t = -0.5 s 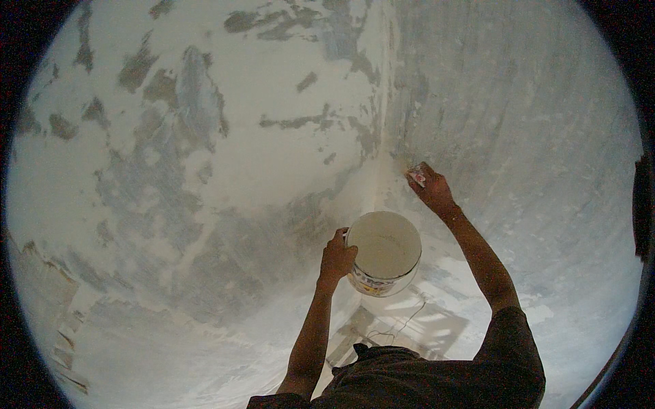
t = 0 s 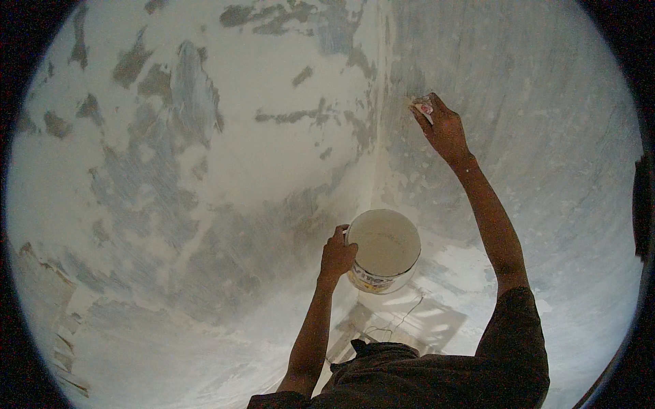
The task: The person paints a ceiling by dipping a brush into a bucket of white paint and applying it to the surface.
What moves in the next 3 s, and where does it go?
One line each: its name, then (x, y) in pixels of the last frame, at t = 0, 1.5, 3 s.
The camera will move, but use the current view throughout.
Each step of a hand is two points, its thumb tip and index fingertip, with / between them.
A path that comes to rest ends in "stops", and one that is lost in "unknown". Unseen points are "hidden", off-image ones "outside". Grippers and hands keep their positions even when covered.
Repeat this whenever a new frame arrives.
paint brush: (421, 107) (412, 118) (419, 108)
right hand: (414, 114)/(424, 100) (408, 118)/(414, 112) (421, 130)/(420, 115)

